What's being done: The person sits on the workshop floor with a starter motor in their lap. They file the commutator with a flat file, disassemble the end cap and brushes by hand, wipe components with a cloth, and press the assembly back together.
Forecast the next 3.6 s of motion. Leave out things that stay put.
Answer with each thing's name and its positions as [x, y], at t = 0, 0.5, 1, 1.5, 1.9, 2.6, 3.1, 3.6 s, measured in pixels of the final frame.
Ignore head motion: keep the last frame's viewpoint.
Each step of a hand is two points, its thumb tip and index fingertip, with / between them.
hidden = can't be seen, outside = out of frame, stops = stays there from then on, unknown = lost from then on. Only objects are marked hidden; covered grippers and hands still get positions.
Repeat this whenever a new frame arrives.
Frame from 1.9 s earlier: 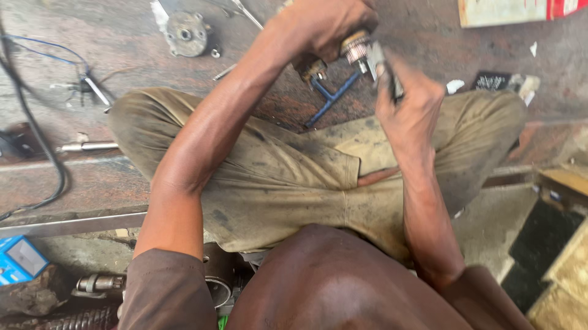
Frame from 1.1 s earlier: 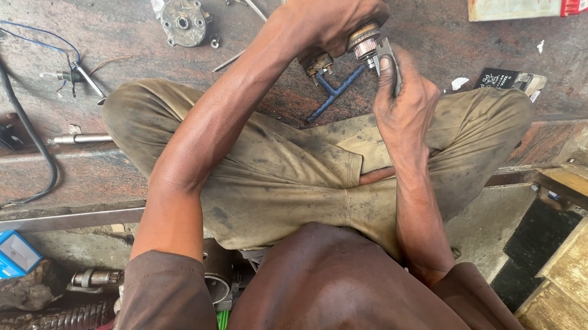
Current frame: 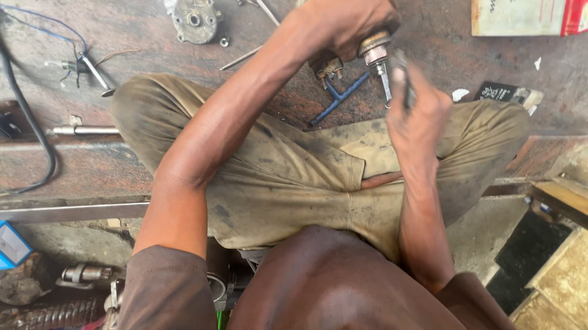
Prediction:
flat metal file: [403, 77] [400, 70] [400, 69] [397, 71] [402, 67] [391, 64] [395, 66] [395, 74]
left hand: [351, 43]/[374, 29] [354, 48]/[382, 31] [354, 52]/[388, 30] [353, 51]/[392, 26] [350, 49]/[387, 26] unknown
right hand: [401, 71]/[402, 56] [400, 71]/[403, 53] [400, 67]/[402, 54] [396, 67]/[399, 53] [401, 69]/[406, 54] [390, 67]/[394, 47] [395, 68]/[402, 46] [394, 73]/[400, 53]

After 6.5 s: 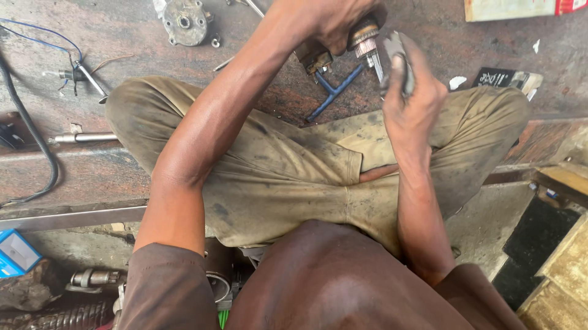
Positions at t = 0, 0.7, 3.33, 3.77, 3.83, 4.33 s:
flat metal file: [400, 60] [386, 65] [379, 66] [396, 68] [404, 62] hidden
right hand: [396, 62]/[399, 39] [384, 69]/[388, 50] [378, 72]/[384, 46] [391, 69]/[393, 50] [395, 68]/[402, 48] [373, 35]/[364, 34]

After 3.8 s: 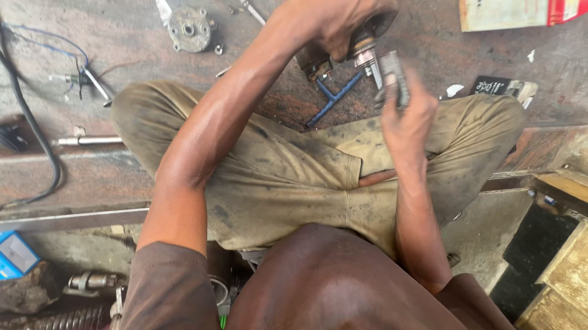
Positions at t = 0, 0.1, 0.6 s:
right hand: [389, 76]/[391, 58] [393, 75]/[400, 56] [372, 43]/[363, 42]

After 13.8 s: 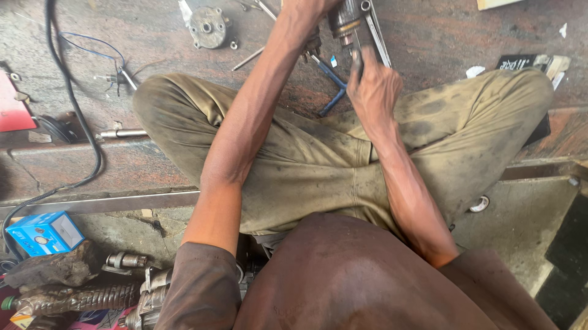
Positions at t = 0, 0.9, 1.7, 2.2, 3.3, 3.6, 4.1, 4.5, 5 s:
starter motor with exposed armature: hidden [339, 14] [326, 23] [327, 22] [330, 20] [332, 20] [331, 25] [333, 22] [338, 21]
flat metal file: [356, 53] hidden [355, 58] [357, 54] [356, 54] [356, 66] [355, 69] [354, 74] [363, 75]
right hand: [357, 59]/[361, 56] [347, 83]/[365, 55] [353, 63]/[358, 61] [352, 59]/[360, 47] [353, 59]/[359, 47] [353, 73]/[360, 60] [354, 79]/[359, 59] [355, 85]/[362, 63] [359, 88]/[367, 74]

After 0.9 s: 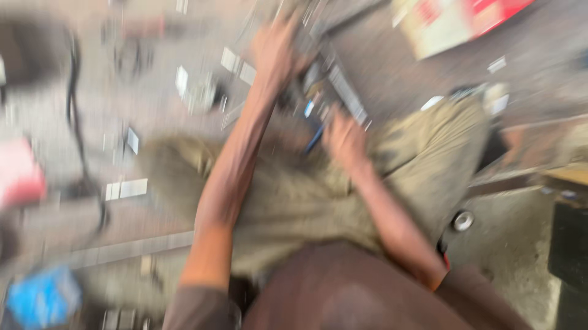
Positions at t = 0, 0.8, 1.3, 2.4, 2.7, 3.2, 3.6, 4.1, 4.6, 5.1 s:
flat metal file: hidden [329, 103] [331, 100] [330, 100] [330, 110] [330, 113] [330, 116] [338, 117] [334, 120] [330, 118]
left hand: [324, 48]/outside [310, 69]/[299, 36] [314, 70]/[299, 34] [317, 65]/[302, 31] [317, 68]/[302, 32] [316, 70]/[301, 35] [320, 69]/[303, 33] [322, 63]/[307, 28] [326, 65]/[311, 27] [325, 60]/[308, 29]
right hand: [325, 125]/[337, 100] [327, 108]/[332, 105] [327, 105]/[332, 95] [328, 105]/[332, 94] [329, 116]/[334, 105] [330, 121]/[332, 104] [332, 126]/[335, 107] [336, 128]/[341, 115] [333, 129]/[337, 114] [331, 130]/[333, 114]

